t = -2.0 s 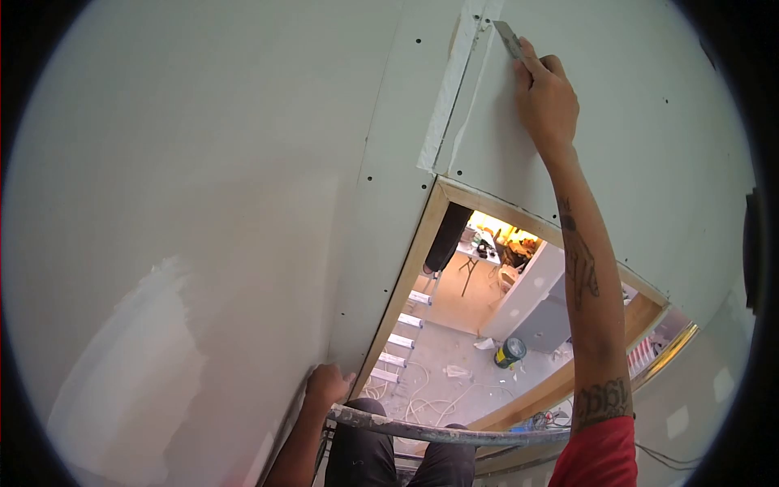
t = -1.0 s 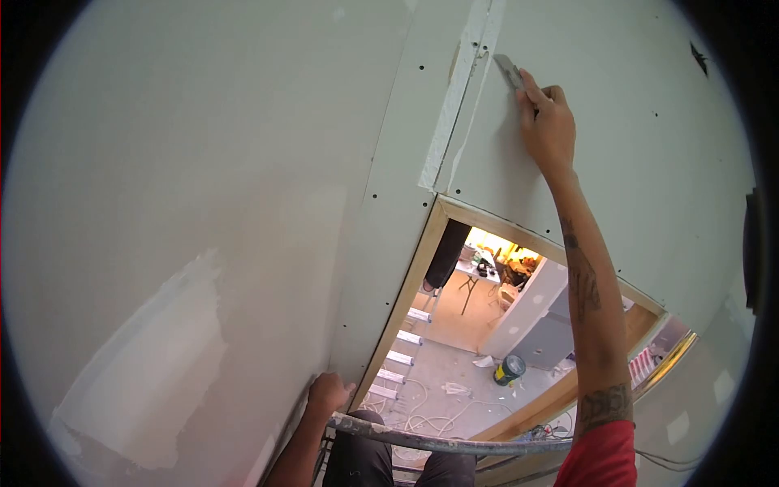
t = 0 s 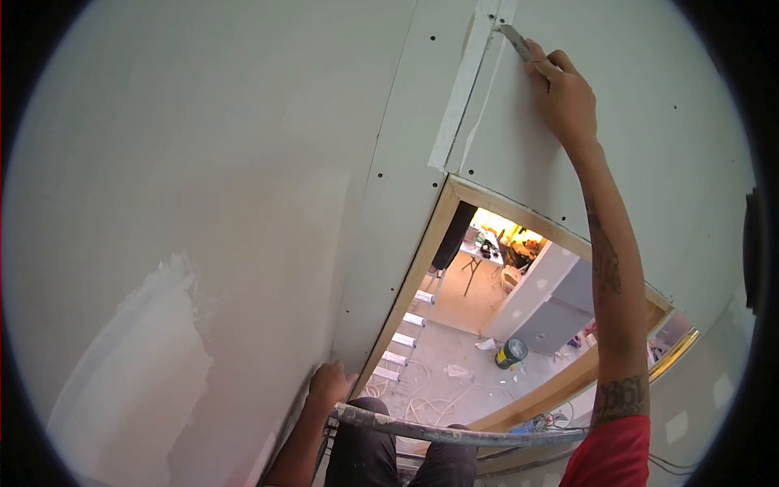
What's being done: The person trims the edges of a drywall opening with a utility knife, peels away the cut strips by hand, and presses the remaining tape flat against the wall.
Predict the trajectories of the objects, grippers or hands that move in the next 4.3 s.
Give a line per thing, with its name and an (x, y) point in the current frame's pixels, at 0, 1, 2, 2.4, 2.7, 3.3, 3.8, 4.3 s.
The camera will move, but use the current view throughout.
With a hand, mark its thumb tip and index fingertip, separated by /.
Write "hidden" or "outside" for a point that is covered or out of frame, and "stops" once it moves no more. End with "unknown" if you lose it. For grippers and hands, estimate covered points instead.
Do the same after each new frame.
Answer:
gray utility knife: (520, 46) (521, 49) (516, 69) (525, 62) (536, 61) (528, 58) (523, 68) (521, 68)
small scrap of drywall paper: (497, 32) (497, 32) (497, 32) (497, 32) (503, 42) (380, 272) hidden hidden
left hand: (358, 376)/(337, 370) (361, 373)/(340, 371) (357, 374)/(338, 371) (397, 295)/(379, 270) (499, 47)/(508, 18) (382, 279)/(377, 260) (361, 380)/(348, 367) (361, 377)/(345, 364)
right hand: (534, 68)/(527, 46) (534, 66)/(529, 46) (530, 89)/(523, 67) (539, 84)/(534, 64) (545, 83)/(543, 60) (537, 78)/(535, 55) (534, 90)/(530, 66) (534, 91)/(532, 69)

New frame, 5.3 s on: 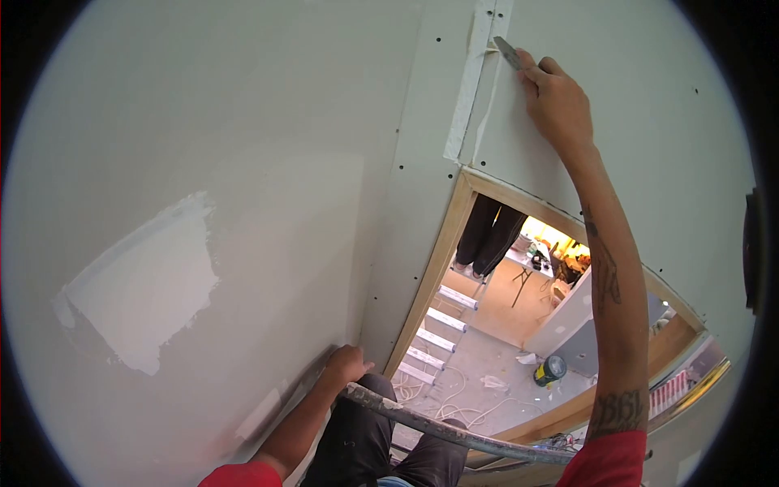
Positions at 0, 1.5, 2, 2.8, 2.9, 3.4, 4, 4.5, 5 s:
gray utility knife: (511, 56) (539, 63) (542, 57) (520, 75) (519, 79) (499, 123) (511, 67) (509, 87) (500, 136)
curled strip of drywall paper: (489, 51) (489, 47) (485, 69) hidden hidden hidden hidden hidden hidden
left hand: (372, 367)/(356, 357) (476, 53)/(478, 44) (456, 80)/(470, 69) (380, 364)/(367, 355) (379, 364)/(367, 352) (380, 363)/(366, 350) (378, 360)/(364, 353) (376, 364)/(362, 357) (396, 322)/(385, 300)
right hand: (527, 75)/(519, 54) (552, 79)/(549, 51) (553, 75)/(552, 51) (532, 96)/(526, 73) (532, 101)/(526, 79) (515, 142)/(510, 119) (523, 86)/(516, 67) (520, 108)/(515, 85) (516, 154)/(514, 130)

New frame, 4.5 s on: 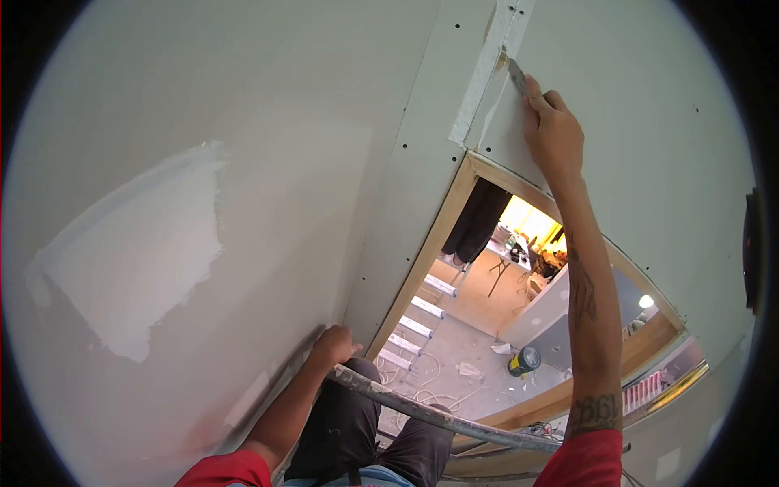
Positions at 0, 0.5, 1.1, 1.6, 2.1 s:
gray utility knife: (520, 80) (506, 127) (555, 95) (526, 83) (523, 81)
curled strip of drywall paper: (504, 54) (504, 54) (498, 70) hidden hidden
left hand: (360, 349)/(345, 341) (384, 307)/(373, 283) (480, 74)/(487, 69) (369, 322)/(366, 302) (363, 341)/(351, 332)
right hand: (528, 102)/(525, 79) (520, 146)/(521, 122) (558, 116)/(566, 92) (537, 102)/(535, 79) (537, 103)/(531, 79)

